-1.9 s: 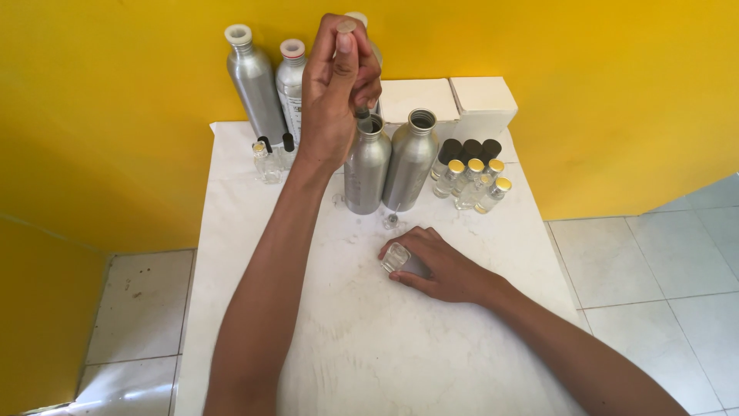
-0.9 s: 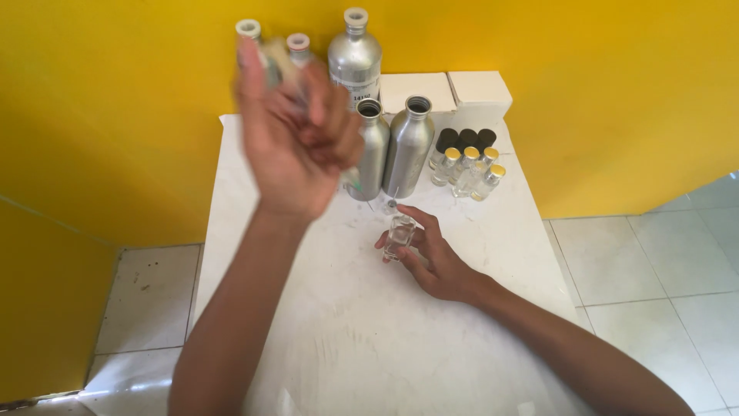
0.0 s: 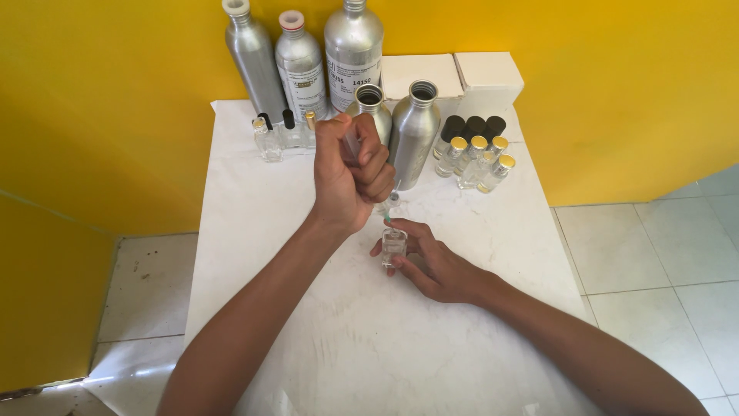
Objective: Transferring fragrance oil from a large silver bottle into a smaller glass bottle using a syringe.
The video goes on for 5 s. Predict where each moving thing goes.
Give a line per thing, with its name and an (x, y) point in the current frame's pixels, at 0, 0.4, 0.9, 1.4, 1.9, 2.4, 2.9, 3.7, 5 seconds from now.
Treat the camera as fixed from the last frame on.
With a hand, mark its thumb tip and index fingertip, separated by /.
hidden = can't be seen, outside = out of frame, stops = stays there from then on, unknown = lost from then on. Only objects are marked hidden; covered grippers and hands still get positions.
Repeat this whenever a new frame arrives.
clear plastic syringe: (361, 162) (363, 170) (364, 172) (366, 171) (372, 169) (370, 123) (323, 11) (318, 15) (367, 76)
left hand: (342, 111)/(358, 158) (351, 123)/(356, 166) (349, 129)/(345, 164) (354, 127)/(349, 162) (361, 120)/(363, 153) (356, 76)/(390, 83) outside outside (367, 32)/(391, 54)

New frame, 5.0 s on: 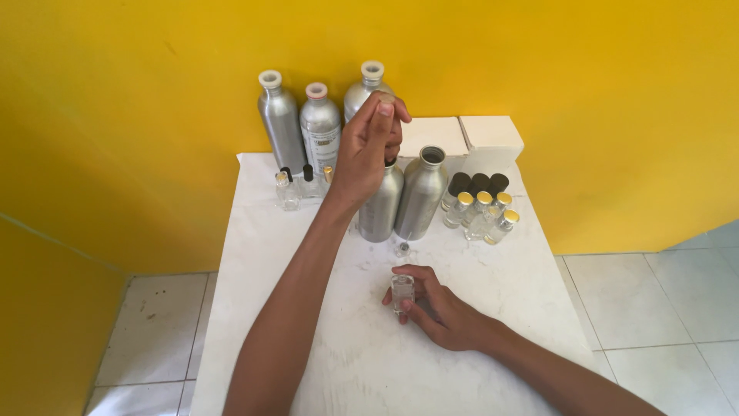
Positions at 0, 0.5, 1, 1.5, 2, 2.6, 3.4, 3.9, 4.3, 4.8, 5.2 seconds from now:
clear plastic syringe: (386, 140) (379, 132) (384, 129) (385, 129) (387, 129) (380, 125) (389, 133) (389, 137) (391, 138) (387, 132) (394, 118)
left hand: (387, 104)/(407, 121) (383, 113)/(394, 108) (382, 99)/(403, 115) (385, 98)/(404, 115) (386, 98)/(400, 119) (379, 93)/(407, 104) (393, 102)/(410, 118) (392, 108)/(405, 129) (395, 107)/(413, 120) (391, 104)/(394, 118) (382, 104)/(395, 123)
right hand: (406, 307)/(396, 272) (405, 307)/(396, 272) (408, 304)/(397, 270) (407, 304)/(396, 271) (406, 305)/(395, 272) (407, 307)/(395, 272) (407, 308)/(395, 276) (406, 303)/(395, 268) (404, 306)/(394, 270) (404, 306)/(393, 271) (405, 322)/(394, 287)

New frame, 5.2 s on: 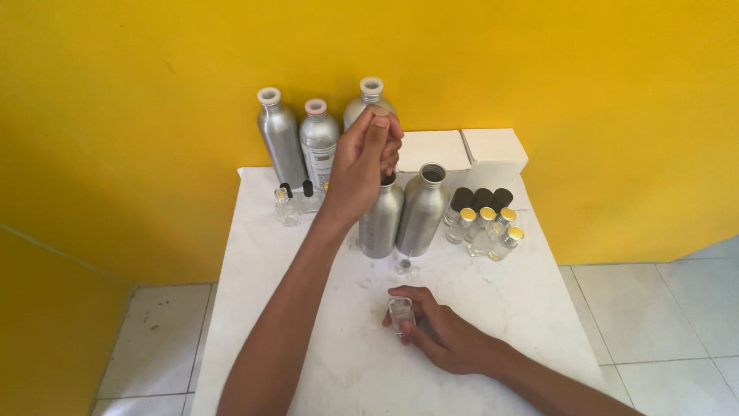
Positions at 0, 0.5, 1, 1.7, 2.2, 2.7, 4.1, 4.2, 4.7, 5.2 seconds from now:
clear plastic syringe: (383, 147) (374, 160) (367, 149) (351, 139) (325, 200) (354, 237) (376, 240) (377, 238) (377, 240) (379, 244)
left hand: (372, 133)/(385, 151) (373, 131)/(387, 138) (375, 128)/(388, 125) (342, 119)/(372, 128) (308, 197)/(345, 205) (306, 194)/(352, 250) (343, 196)/(383, 260) (345, 196)/(383, 260) (345, 196)/(380, 258) (351, 199)/(384, 258)
right hand: (403, 349)/(391, 312) (400, 375)/(388, 339) (400, 327)/(387, 292) (405, 337)/(393, 301) (405, 334)/(397, 293) (402, 337)/(396, 292) (402, 337)/(392, 298) stops

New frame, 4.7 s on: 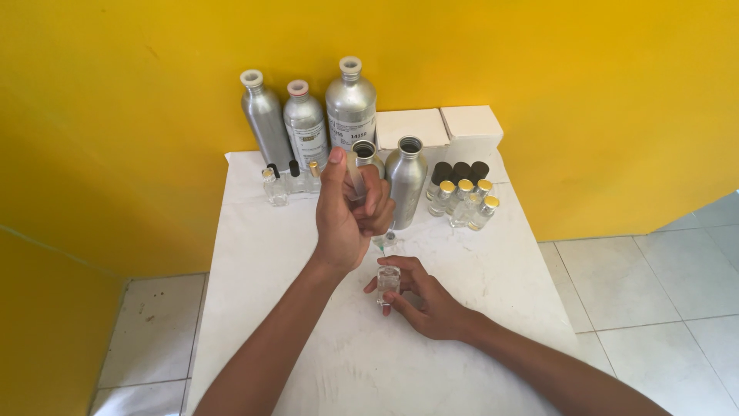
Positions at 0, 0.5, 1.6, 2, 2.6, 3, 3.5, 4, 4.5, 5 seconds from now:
clear plastic syringe: (360, 193) (364, 198) (366, 215) (366, 220) (368, 220) (368, 220) (370, 222) (387, 205) (328, 97) (353, 119)
left hand: (329, 151)/(364, 210) (335, 156)/(368, 212) (357, 175)/(356, 210) (366, 184)/(363, 202) (369, 186)/(364, 200) (374, 187)/(367, 200) (367, 182)/(368, 198) (389, 175)/(402, 193) (316, 63)/(335, 65) (349, 83)/(368, 91)

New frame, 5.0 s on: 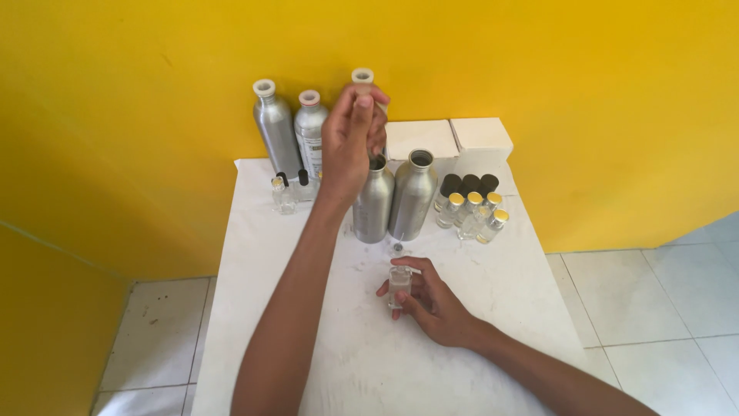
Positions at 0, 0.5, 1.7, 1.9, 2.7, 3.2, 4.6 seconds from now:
left hand: (367, 98)/(385, 105) (384, 112)/(392, 114) (380, 114)/(399, 96) (371, 108)/(395, 101) (372, 101)/(390, 110) (368, 104)/(388, 109) (372, 100)/(395, 102)
right hand: (400, 299)/(394, 263) (397, 302)/(390, 266) (398, 308)/(386, 273) stops

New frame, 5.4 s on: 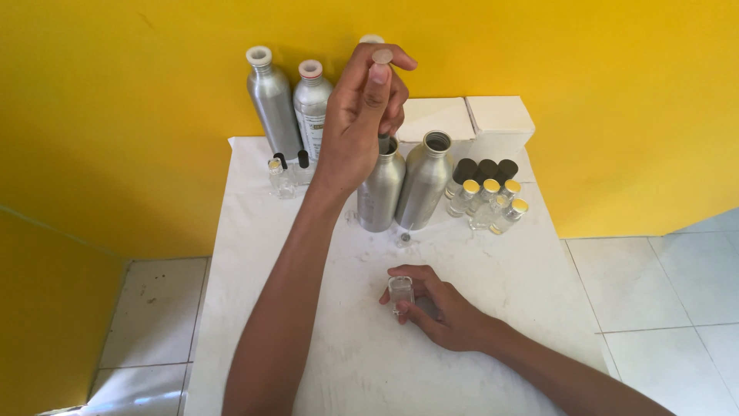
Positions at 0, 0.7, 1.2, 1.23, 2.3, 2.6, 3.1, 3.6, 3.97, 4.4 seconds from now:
clear plastic syringe: (385, 105) (332, 80) (372, 186) (374, 185) (371, 207) (373, 208) (376, 212) (377, 215) (381, 220) (427, 244)
left hand: (381, 68)/(412, 67) (328, 57)/(350, 21) (321, 130)/(370, 208) (328, 129)/(371, 205) (356, 159)/(360, 206) (355, 157)/(359, 203) (369, 166)/(364, 195) (374, 172)/(363, 197) (383, 173)/(371, 205) (452, 245)/(450, 234)
right hand: (402, 310)/(392, 274) (402, 309)/(392, 273) (402, 305)/(393, 267) (402, 305)/(394, 266) (406, 301)/(398, 263) (406, 301)/(397, 264) (405, 302)/(397, 266) (407, 301)/(399, 269) (406, 302)/(400, 269) (406, 301)/(407, 279)

